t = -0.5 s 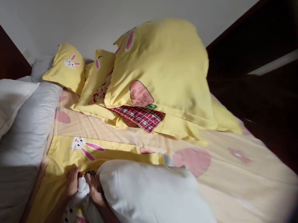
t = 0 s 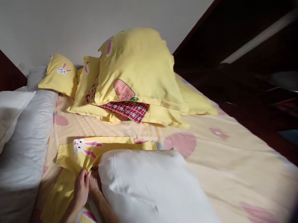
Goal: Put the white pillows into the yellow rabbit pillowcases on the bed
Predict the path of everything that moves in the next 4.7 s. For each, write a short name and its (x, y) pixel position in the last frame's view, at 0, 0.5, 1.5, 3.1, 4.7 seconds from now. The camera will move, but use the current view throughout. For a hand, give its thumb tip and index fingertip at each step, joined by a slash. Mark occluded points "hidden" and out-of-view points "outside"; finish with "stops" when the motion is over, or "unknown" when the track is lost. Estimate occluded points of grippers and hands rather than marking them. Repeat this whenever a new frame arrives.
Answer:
white pillow: (149, 189) (147, 188) (144, 193) (142, 191) (155, 198)
yellow rabbit pillowcase: (79, 167) (77, 168) (80, 170) (79, 167) (77, 178)
left hand: (89, 172)/(88, 179) (83, 173)/(84, 177) (92, 177)/(92, 172) (84, 206)/(82, 200) (91, 189)/(94, 181)
right hand: (86, 174)/(83, 174) (90, 197)/(84, 176) (116, 181)/(113, 155) (107, 212)/(93, 196) (103, 181)/(96, 173)

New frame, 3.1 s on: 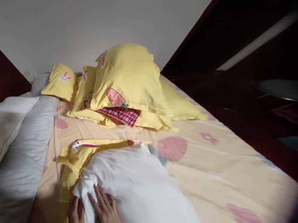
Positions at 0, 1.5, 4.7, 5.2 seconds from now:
white pillow: (133, 189) (145, 195) (144, 214) (129, 221)
yellow rabbit pillowcase: (77, 167) (75, 179) (77, 188) (85, 180)
left hand: (80, 203)/(79, 198) (88, 188)/(91, 181) outside (81, 197)/(84, 198)
right hand: (101, 209)/(88, 193) (98, 180)/(92, 172) (129, 169)/(124, 158) (151, 222)/(148, 199)

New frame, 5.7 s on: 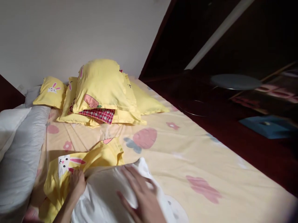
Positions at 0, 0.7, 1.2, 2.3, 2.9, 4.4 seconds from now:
white pillow: (116, 195) (124, 207) (120, 208) (102, 184) (91, 158) (109, 170)
yellow rabbit pillowcase: (74, 170) (76, 176) (77, 176) (56, 183) (76, 196) (68, 188)
left hand: (80, 177)/(81, 169) (87, 180)/(88, 177) (89, 172)/(90, 171) unknown
right hand: (118, 190)/(118, 167) (78, 186)/(72, 177) (107, 190)/(105, 173) (123, 185)/(121, 171) (88, 201)/(83, 198) (113, 211)/(109, 207)

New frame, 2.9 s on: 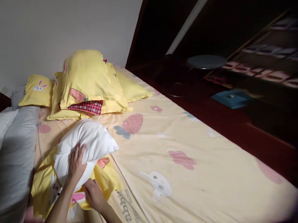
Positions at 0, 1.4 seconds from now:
white pillow: (84, 151) (102, 159)
yellow rabbit pillowcase: (70, 189) (60, 183)
left hand: (82, 160)/(83, 144) (91, 201)/(90, 195)
right hand: (85, 191)/(80, 190) (108, 195)/(104, 193)

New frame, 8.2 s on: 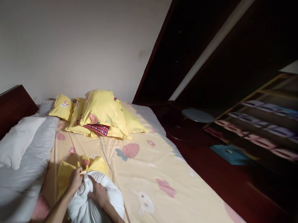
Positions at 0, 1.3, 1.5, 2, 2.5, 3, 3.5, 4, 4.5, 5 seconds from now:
white pillow: (95, 198) (86, 192) (86, 191) (84, 185) (83, 184) (82, 188) (84, 193) (88, 195) (88, 182) (87, 182)
yellow rabbit pillowcase: hidden (81, 166) (81, 165) (80, 163) (78, 164) (76, 168) (76, 173) (85, 170) (87, 156) (89, 155)
right hand: (92, 195)/(88, 175) (80, 184)/(79, 172) (88, 193)/(86, 177) (79, 175)/(78, 165) (78, 195)/(76, 183) (102, 173)/(98, 167) (96, 172)/(95, 173) (107, 179)/(103, 175) (105, 166)/(102, 164) (103, 169)/(99, 166)

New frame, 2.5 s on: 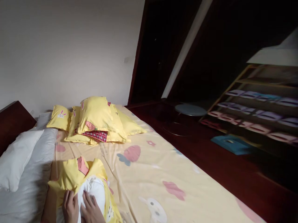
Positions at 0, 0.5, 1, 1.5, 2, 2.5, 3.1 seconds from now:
white pillow: (86, 199) (85, 204) (87, 211) (92, 211) (91, 196) (90, 196) (91, 206)
yellow rabbit pillowcase: (78, 177) (76, 181) (78, 187) (87, 183) (87, 167) (89, 166) (89, 175)
left hand: (75, 194)/(74, 191) (67, 205)/(67, 201) (72, 207)/(72, 204) (77, 205)/(78, 195) (71, 184)/(71, 182) (72, 185)/(71, 190) (77, 184)/(81, 183)
right hand: (81, 214)/(78, 199) (103, 184)/(100, 178) (98, 184)/(97, 184) (110, 190)/(106, 186) (106, 176)/(103, 173) (104, 179)/(100, 177) (101, 184)/(97, 183)

